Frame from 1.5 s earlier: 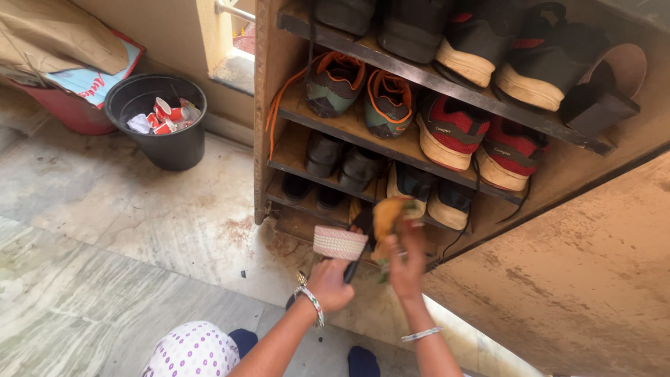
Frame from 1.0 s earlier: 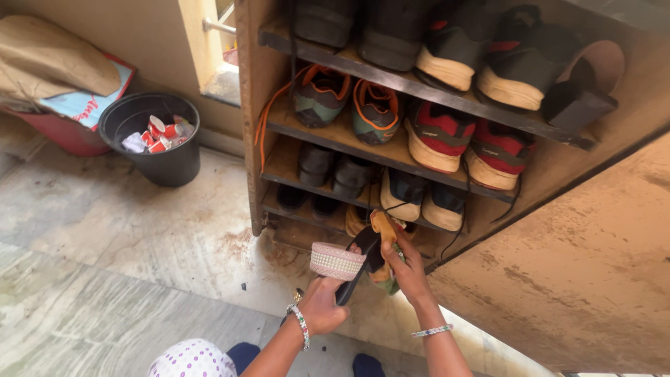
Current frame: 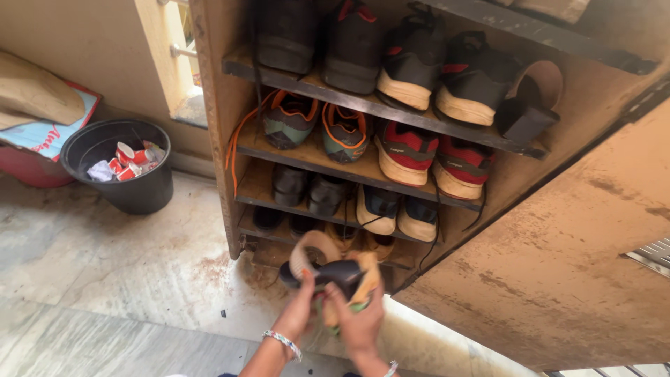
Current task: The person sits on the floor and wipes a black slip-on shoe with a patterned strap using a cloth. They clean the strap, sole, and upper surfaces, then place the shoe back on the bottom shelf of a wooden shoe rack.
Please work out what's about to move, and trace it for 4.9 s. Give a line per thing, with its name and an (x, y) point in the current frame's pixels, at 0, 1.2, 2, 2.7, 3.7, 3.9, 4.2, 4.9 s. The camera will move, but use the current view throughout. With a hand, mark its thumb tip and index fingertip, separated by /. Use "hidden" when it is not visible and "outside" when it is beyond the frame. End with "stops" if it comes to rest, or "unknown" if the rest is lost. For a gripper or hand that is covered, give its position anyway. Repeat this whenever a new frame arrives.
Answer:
black sandal with pink patterned strap: (325, 272) (314, 257) (315, 267) (315, 271) (307, 263) stops
yellow floral cloth: (362, 285) (326, 280) (356, 272) (348, 280) (329, 272) (332, 272) (338, 276) (336, 285)
left hand: (304, 269)/(321, 282) (300, 258)/(303, 243) (301, 260)/(311, 259) (306, 262)/(302, 263) (305, 262)/(307, 264) (308, 265)/(307, 265) (317, 269)/(308, 264) (315, 264)/(299, 264)
right hand: (329, 289)/(357, 267) (321, 296)/(323, 277) (357, 294)/(362, 269) (345, 273)/(346, 269) (319, 291)/(323, 265) (321, 288)/(326, 262) (329, 280)/(336, 258) (325, 303)/(331, 276)

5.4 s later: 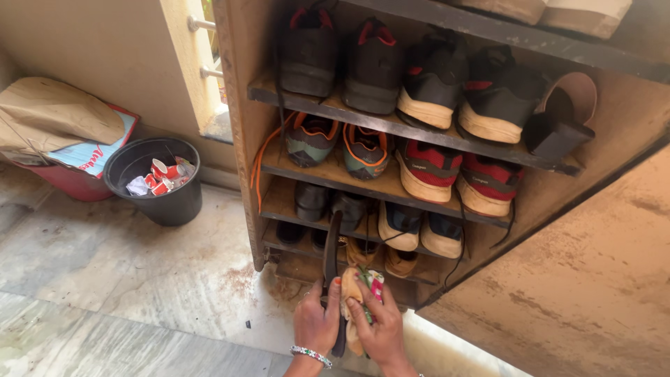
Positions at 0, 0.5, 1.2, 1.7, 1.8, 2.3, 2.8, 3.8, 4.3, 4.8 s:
left hand: (338, 282)/(326, 281) (340, 282)/(328, 277) (332, 279)/(330, 282) (348, 288)/(335, 280) (348, 290)/(334, 279) (339, 275)/(317, 267) (344, 282)/(325, 270) (336, 275)/(320, 269) (340, 281)/(323, 272) (338, 282)/(322, 272)
right hand: (351, 301)/(357, 277) (369, 283)/(369, 277) (341, 313)/(346, 288) (364, 289)/(367, 275) (367, 285)/(366, 278) (357, 301)/(363, 278) (356, 293)/(360, 272) (349, 303)/(352, 273) (353, 290)/(357, 267) (363, 280)/(361, 272)

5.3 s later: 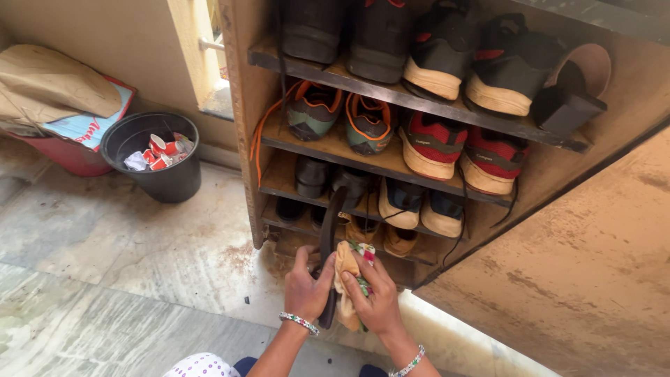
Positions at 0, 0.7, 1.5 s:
left hand: (337, 257)/(320, 249) (339, 257)/(324, 248) (326, 253)/(309, 258)
right hand: (348, 276)/(354, 253) (356, 264)/(361, 244) (345, 273)/(351, 252)

